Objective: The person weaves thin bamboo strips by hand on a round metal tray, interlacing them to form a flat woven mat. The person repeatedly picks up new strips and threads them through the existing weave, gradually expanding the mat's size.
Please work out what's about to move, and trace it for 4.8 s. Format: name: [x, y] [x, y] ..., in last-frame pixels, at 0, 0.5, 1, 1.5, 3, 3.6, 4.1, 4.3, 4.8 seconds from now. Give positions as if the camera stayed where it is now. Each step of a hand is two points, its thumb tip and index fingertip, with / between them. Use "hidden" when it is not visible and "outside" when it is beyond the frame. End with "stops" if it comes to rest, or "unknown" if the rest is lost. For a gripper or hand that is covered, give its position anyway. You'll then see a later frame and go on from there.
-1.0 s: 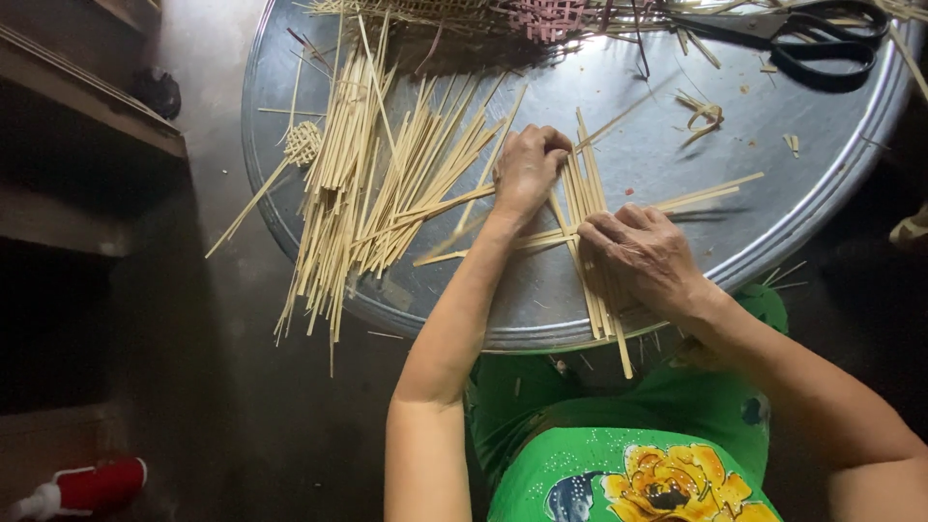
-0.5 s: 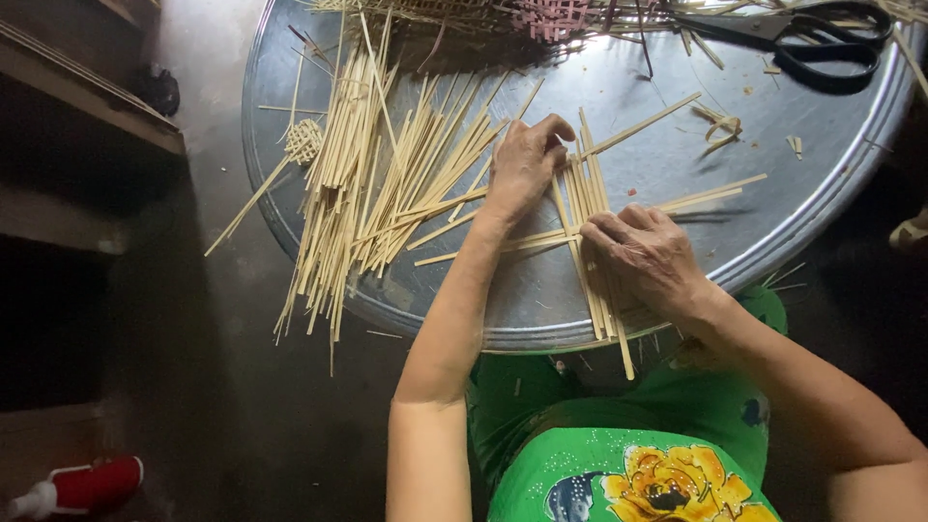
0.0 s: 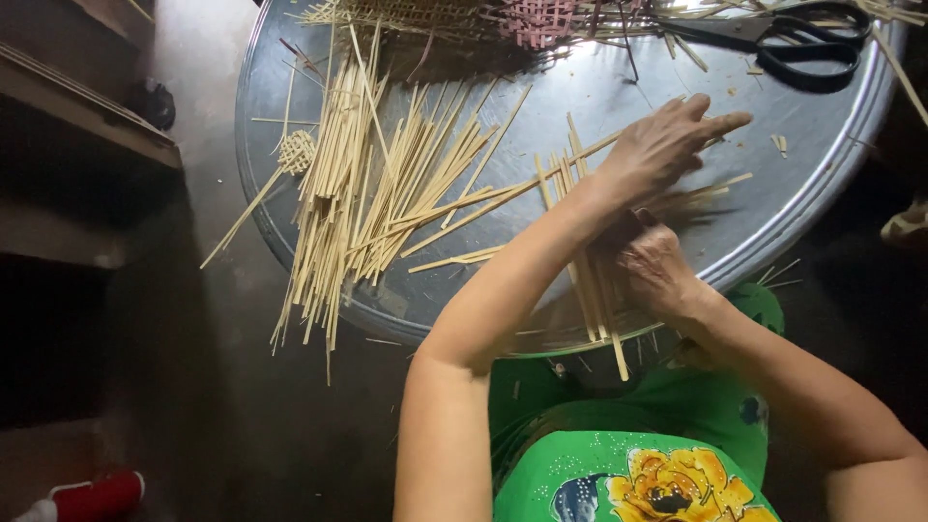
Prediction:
long thin bamboo strip: [545, 177] [545, 177] [545, 177] [546, 177] [563, 208] [562, 208] [563, 209] [564, 209] [556, 211]
left hand: [696, 158]/[748, 109] [742, 49]/outside [556, 165]/[557, 159] [583, 188]/[574, 155] [566, 235]/[583, 220] [578, 260]/[583, 224] [577, 268]/[593, 233] [581, 264]/[603, 229] [578, 264]/[600, 228]
right hand: [631, 248]/[608, 242] [613, 241]/[590, 239] [589, 251]/[577, 237] [586, 246]/[580, 238] [589, 245]/[578, 233] [598, 241]/[593, 231] [602, 222]/[603, 220] [613, 208]/[610, 206] [621, 200]/[611, 188]

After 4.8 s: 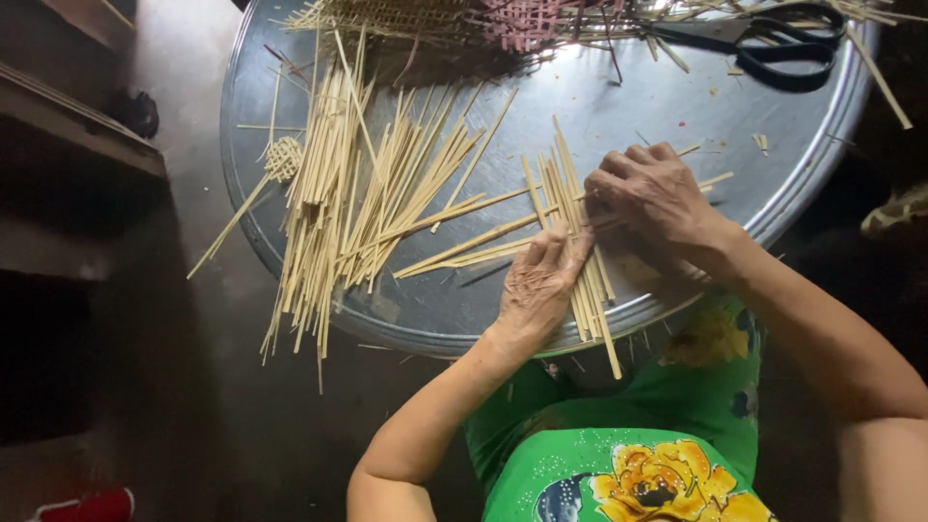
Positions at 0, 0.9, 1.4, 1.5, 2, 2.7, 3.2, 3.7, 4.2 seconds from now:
long thin bamboo strip: [547, 212] [614, 200] [640, 193] [641, 194] [648, 192] stops
left hand: [570, 264]/[591, 228] [549, 261]/[592, 228] [551, 260]/[592, 228] [552, 262]/[591, 229] [564, 258]/[593, 229] [568, 262]/[581, 235] [555, 264]/[548, 228] [553, 261]/[550, 227] [558, 285]/[562, 258]
right hand: [611, 200]/[601, 189] [693, 174]/[684, 177] [723, 168]/[714, 166] [722, 175]/[715, 174] [601, 217]/[605, 203] [588, 226]/[583, 219] [589, 229]/[578, 231] stops

